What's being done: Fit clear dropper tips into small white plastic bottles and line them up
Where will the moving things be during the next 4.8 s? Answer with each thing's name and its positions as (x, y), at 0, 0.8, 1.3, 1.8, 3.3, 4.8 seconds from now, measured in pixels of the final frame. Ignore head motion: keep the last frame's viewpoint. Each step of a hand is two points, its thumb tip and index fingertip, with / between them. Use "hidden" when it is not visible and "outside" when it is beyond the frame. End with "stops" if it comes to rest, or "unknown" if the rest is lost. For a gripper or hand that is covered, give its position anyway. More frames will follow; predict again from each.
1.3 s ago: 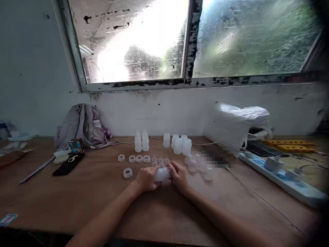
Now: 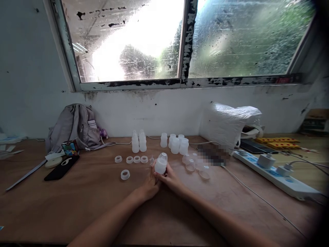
white baby bottle with clear cap: (161, 164) (160, 163) (162, 148) (150, 138) stops
white screw ring: (125, 175) (125, 175) (125, 175) hidden (150, 167) (152, 169)
clear silicone tip: (152, 162) (152, 162) (152, 162) (152, 162) (155, 169) (154, 171)
left hand: (163, 176)/(159, 160) (160, 175)/(156, 159) (152, 169)/(152, 160) (133, 165)/(131, 165) (153, 171)/(153, 163) (155, 172)/(155, 164)
right hand: (156, 174)/(158, 165) (160, 169)/(158, 163) (160, 153)/(164, 148) (149, 143)/(150, 139) (156, 171)/(156, 167) (157, 168)/(156, 166)

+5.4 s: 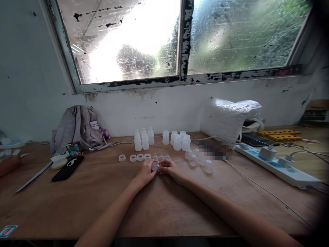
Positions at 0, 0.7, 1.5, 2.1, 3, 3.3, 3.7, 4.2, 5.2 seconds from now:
left hand: (157, 170)/(158, 162) (163, 173)/(164, 161) (158, 170)/(159, 162) (157, 164)/(158, 162) (157, 163)/(159, 164) (159, 165)/(159, 166) (159, 166)/(158, 167) stops

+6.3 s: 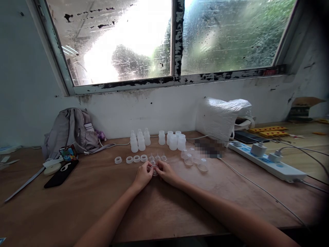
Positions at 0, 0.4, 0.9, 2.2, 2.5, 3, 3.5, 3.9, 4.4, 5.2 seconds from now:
white plastic bottle: (162, 138) (162, 138) (162, 138) (162, 138) (162, 138) (162, 138) (162, 138) (161, 138) (157, 139) (157, 163)
white screw ring: (154, 168) (154, 167) (154, 168) (152, 165) (152, 166) (151, 168) (150, 168) (149, 170) (146, 166) (146, 158)
clear silicone tip: (155, 172) (155, 171) (154, 171) (153, 166) (153, 166) (152, 169) (151, 169) (150, 171) (147, 166) (142, 157)
left hand: (154, 168)/(153, 168) (153, 164)/(154, 165) (153, 167)/(152, 169) (153, 168)/(153, 163) (154, 165)/(153, 163) (154, 169)/(152, 164) (151, 172)/(153, 164) (151, 172)/(150, 167) (149, 167)/(147, 163) (144, 157)/(144, 156)
right hand: (155, 167)/(156, 170) (155, 165)/(155, 167) (156, 167)/(156, 171) (155, 166)/(153, 163) (156, 166)/(152, 163) (154, 168)/(155, 169) (155, 167)/(156, 170) (160, 138)/(160, 132) (158, 138)/(158, 138) (154, 168)/(156, 155)

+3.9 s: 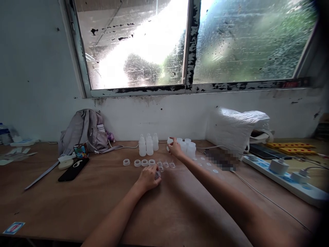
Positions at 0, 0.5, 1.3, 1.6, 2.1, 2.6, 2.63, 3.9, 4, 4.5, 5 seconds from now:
white plastic bottle: (170, 144) (166, 145) (166, 169) (164, 169) (167, 170) (165, 182) (166, 183) (168, 183) (166, 181) (163, 185) (164, 188)
white screw ring: (158, 175) (154, 171) (156, 163) (157, 164) (161, 166) (160, 168) (161, 168) (159, 173) (159, 171) (156, 173) (156, 177)
clear silicone tip: (159, 176) (155, 171) (152, 161) (154, 161) (158, 164) (159, 161) (159, 161) (156, 167) (156, 167) hidden hidden
left hand: (159, 177)/(158, 172) (157, 172)/(156, 168) (154, 161)/(153, 160) (159, 164)/(158, 161) (160, 165)/(160, 162) (159, 162)/(160, 158) (158, 162)/(159, 157) (158, 163)/(158, 166) (158, 164)/(155, 165) (158, 164)/(154, 163) (158, 170)/(159, 172)
right hand: (169, 144)/(169, 138) (167, 144)/(167, 144) (163, 173)/(165, 161) (163, 177)/(160, 163) (167, 177)/(165, 165) (162, 176)/(159, 173) (163, 176)/(159, 172) (165, 169)/(157, 177) (163, 172)/(159, 174) (160, 181)/(158, 186) (160, 185)/(159, 189)

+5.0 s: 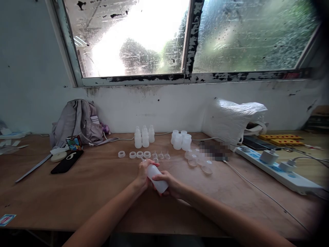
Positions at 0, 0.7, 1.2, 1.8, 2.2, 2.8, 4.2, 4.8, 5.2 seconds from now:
white plastic bottle: (158, 180) (157, 167) (152, 158) (159, 162) (157, 163) (162, 166) (163, 161) (159, 138) (153, 139)
white screw ring: (151, 169) (153, 154) (154, 152) (164, 156) (162, 157) (167, 162) (166, 156) (161, 133) (154, 133)
clear silicone tip: hidden (151, 148) (156, 146) (167, 151) (166, 154) (171, 160) hidden hidden hidden
clear plastic bottle cap: (192, 161) (192, 161) (188, 162) (183, 163) (172, 151) (170, 161) (168, 153) (162, 129) (154, 129)
left hand: (153, 162)/(154, 164) (157, 157)/(157, 157) (159, 161)/(153, 153) (163, 169)/(160, 155) (160, 169)/(158, 157) (159, 173)/(161, 160) (160, 173)/(159, 158) (140, 160)/(142, 151) (138, 159)/(136, 153)
right hand: (154, 176)/(153, 181) (161, 157)/(154, 163) (186, 160)/(184, 159) (181, 161)/(180, 159) (176, 150)/(173, 146) (171, 152)/(174, 161) (157, 169)/(157, 159) (159, 141)/(162, 136) (153, 142)/(155, 136)

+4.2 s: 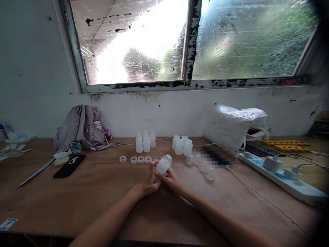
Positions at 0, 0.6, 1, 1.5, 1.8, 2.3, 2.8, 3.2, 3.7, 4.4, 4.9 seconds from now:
white plastic bottle: (163, 166) (160, 143) (154, 144) stops
white screw ring: (167, 161) (162, 138) (155, 137) stops
clear plastic bottle cap: (168, 158) (162, 134) (155, 134) stops
white screw ring: (134, 160) (133, 158) hidden hidden hidden hidden (150, 170) (153, 166) (154, 165) stops
left hand: (161, 178)/(160, 163) (141, 164)/(143, 156) (139, 164)/(137, 158) (140, 161)/(138, 160) (149, 163)/(148, 161) (152, 166)/(151, 165) (154, 172)/(151, 169) (152, 161)/(153, 163) (153, 166)/(154, 163) (152, 169)/(154, 163) (155, 169)/(156, 163)
right hand: (158, 174)/(157, 164) (159, 146)/(163, 141) (154, 147)/(156, 141) (158, 161)/(156, 159) (158, 171)/(154, 168) (157, 175)/(151, 176) (159, 169)/(155, 169) (156, 169)/(154, 166) (157, 167)/(156, 164) (158, 171)/(155, 165) (159, 170)/(157, 166)

